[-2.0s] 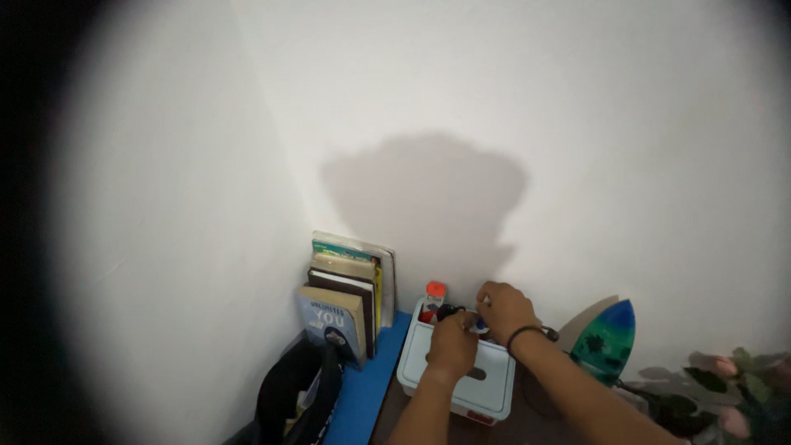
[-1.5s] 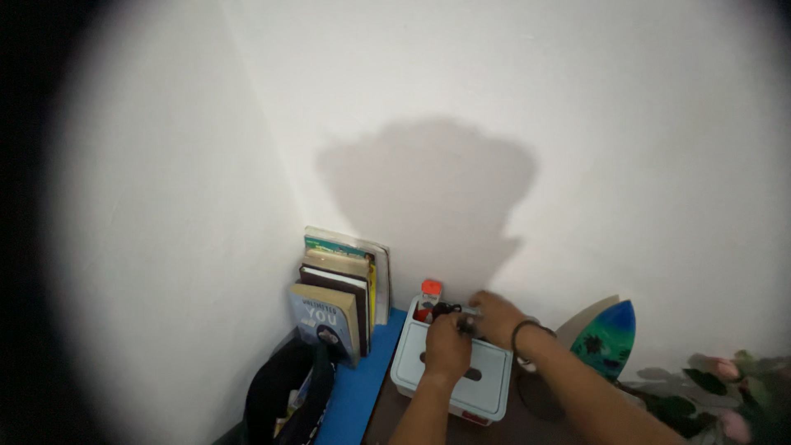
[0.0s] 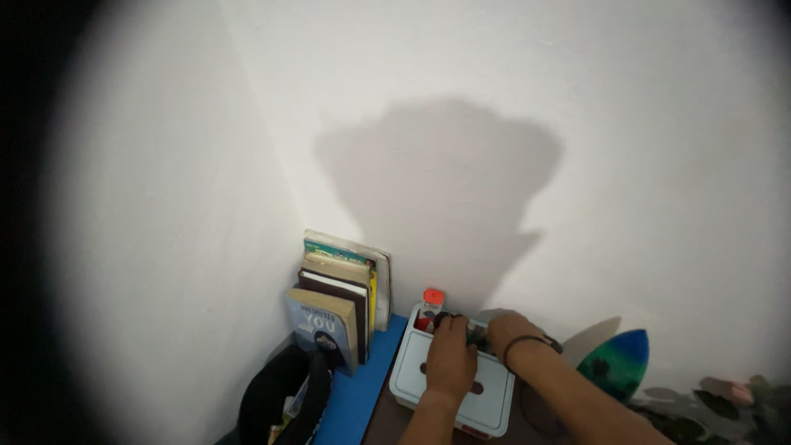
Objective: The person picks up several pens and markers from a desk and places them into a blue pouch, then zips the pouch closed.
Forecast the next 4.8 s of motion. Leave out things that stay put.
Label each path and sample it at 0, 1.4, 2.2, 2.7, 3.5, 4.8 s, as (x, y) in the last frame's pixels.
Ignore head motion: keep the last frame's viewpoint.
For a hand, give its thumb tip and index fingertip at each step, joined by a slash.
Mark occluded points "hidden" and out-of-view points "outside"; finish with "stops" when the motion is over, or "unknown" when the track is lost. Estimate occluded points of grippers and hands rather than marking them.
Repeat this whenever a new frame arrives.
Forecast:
bunch of dark-capped markers: (478, 336) (510, 344) stops
left hand: (472, 349)/(467, 322) (457, 334)/(461, 324) outside outside outside outside
right hand: (505, 343)/(501, 340) (515, 322)/(503, 312) (429, 439)/(433, 436) outside outside outside

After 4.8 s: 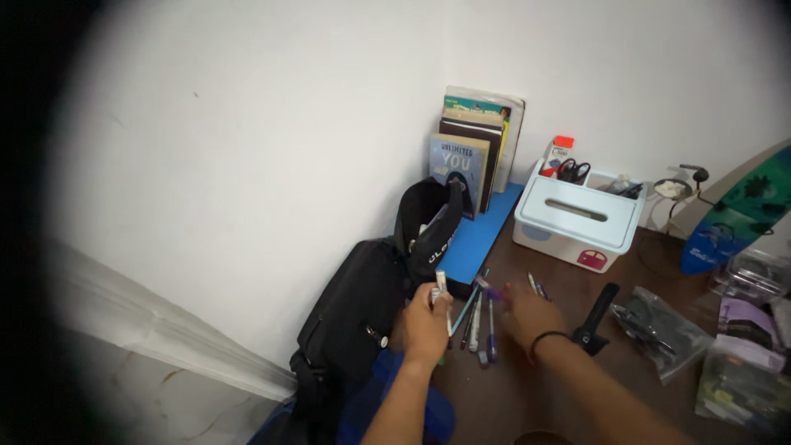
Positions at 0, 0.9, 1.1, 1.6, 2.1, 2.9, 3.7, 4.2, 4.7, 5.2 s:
bunch of ballpoint pens: (509, 307) (544, 313) stops
bunch of white markers: (441, 300) (436, 315) (444, 298) (518, 218) (526, 217) (632, 106) (665, 103) (623, 155) (611, 161) (612, 164)
left hand: (446, 295)/(443, 289) (441, 300)/(441, 294) (450, 282)/(452, 278) (519, 195)/(526, 192) (495, 172)/(495, 158) (634, 144)/(608, 132) (636, 144)/(628, 142) (600, 163)/(611, 158) (595, 170)/(603, 170) (615, 175)/(610, 157)
right hand: (511, 315)/(512, 303) (474, 299)/(496, 294) (500, 285)/(515, 273) (542, 181)/(537, 154) (510, 175)/(523, 180) (625, 91)/(611, 89) (688, 81)/(669, 85) (635, 144)/(630, 137) (630, 165)/(618, 155) (617, 153)/(614, 151)

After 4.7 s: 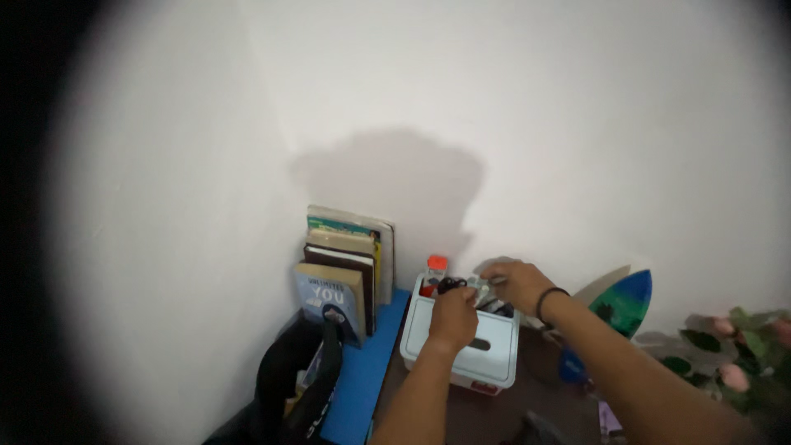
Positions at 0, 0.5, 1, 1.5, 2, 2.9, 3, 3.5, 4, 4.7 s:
bunch of white markers: (481, 290) (481, 297) (483, 290) (486, 296) (488, 298) (499, 314) stops
left hand: (468, 304)/(475, 300) (485, 310)/(478, 290) (482, 306)/(478, 280) (478, 294)/(476, 293) (471, 303)/(479, 290) (416, 288)/(424, 281) (405, 298)/(412, 287) (272, 428)/(291, 395) outside outside
right hand: (497, 291)/(486, 279) (484, 283)/(482, 278) (492, 300)/(497, 285) (497, 279)/(490, 276) (506, 296)/(499, 289) (522, 274)/(505, 256) (522, 277)/(504, 256) (486, 332)/(464, 297) (438, 373)/(407, 339) (447, 439)/(439, 432)

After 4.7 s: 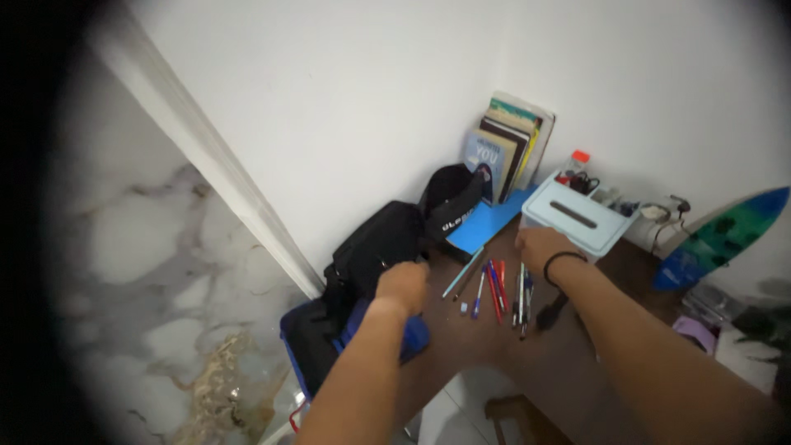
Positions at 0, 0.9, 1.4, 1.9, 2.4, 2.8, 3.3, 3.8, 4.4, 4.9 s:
bunch of ballpoint pens: (522, 299) (522, 299) (522, 299) (522, 299) (522, 299) (522, 299) (522, 299) (507, 278) (505, 255) (479, 274)
small blue-white eraser: (463, 308) (468, 297) (474, 216) (463, 180) hidden hidden hidden hidden hidden hidden
teal pencil: (462, 273) (462, 273) (462, 273) (462, 273) (475, 263) (475, 275) (473, 275) (464, 277) hidden hidden
left hand: (424, 284)/(422, 279) (465, 300)/(470, 298) (443, 221)/(444, 221) (446, 199)/(445, 199) (471, 289)/(460, 280) (472, 302)/(466, 291) (463, 294)/(457, 292) (469, 315)/(465, 312) (496, 272)/(488, 267) (480, 278)/(484, 276)
right hand: (527, 249)/(522, 247) (463, 304)/(466, 289) (481, 215)/(474, 222) (471, 177)/(467, 173) (508, 289)/(513, 285) (500, 311)/(505, 312) (484, 310)/(492, 311) (511, 293)/(520, 296) (515, 250)/(516, 258) (526, 288)/(528, 289)

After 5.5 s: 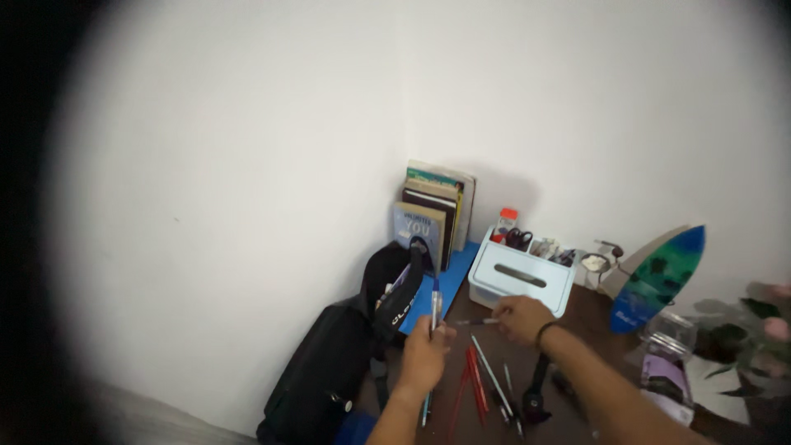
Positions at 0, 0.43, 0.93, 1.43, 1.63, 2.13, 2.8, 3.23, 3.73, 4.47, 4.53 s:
bunch of ballpoint pens: (435, 315) (462, 294) (440, 352) (422, 355) (431, 346) (424, 352) (437, 330) (419, 322) (416, 299) (418, 241) (433, 250)
left hand: (441, 325)/(445, 325) (461, 299)/(468, 303) (452, 360)/(453, 351) (438, 356)/(441, 352) (445, 346)/(450, 342) (443, 347)/(443, 351) (450, 331)/(451, 331) (435, 327)/(434, 317) (427, 299)/(430, 297) (420, 258)/(414, 244) (432, 264)/(428, 251)
right hand: (508, 313)/(503, 317) (530, 291)/(527, 299) (498, 347)/(502, 346) (490, 331)/(493, 319) (451, 326)/(450, 313) (494, 388)/(499, 386) (461, 338)/(461, 339) (479, 343)/(487, 336) (463, 311)/(457, 304) (463, 260)/(463, 258) (462, 257)/(467, 254)

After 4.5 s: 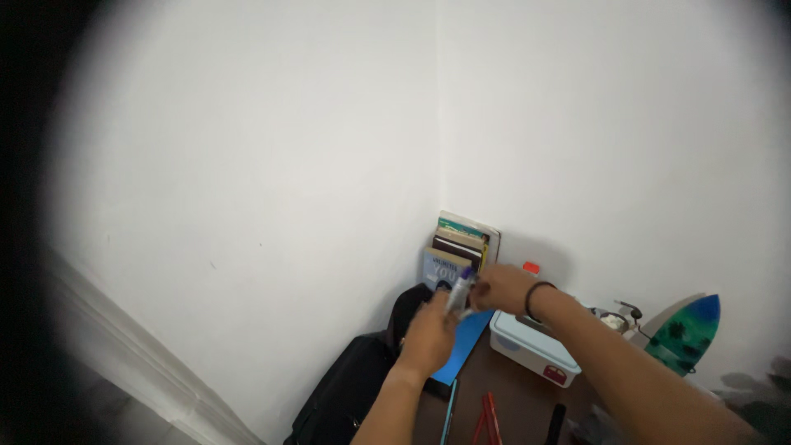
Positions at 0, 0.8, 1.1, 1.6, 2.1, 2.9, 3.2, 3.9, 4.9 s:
bunch of ballpoint pens: (456, 299) (426, 403) (436, 416) (453, 428) (482, 438) (440, 441) outside outside outside
left hand: (454, 309)/(452, 298) (440, 410)/(434, 410) (449, 411)/(451, 409) (472, 442)/(475, 428) outside outside outside outside outside
right hand: (482, 306)/(486, 304) (498, 417)/(508, 420) (472, 397)/(483, 404) (442, 415)/(424, 422) (471, 411)/(470, 414) (415, 431)/(420, 427) outside outside outside/(504, 437)

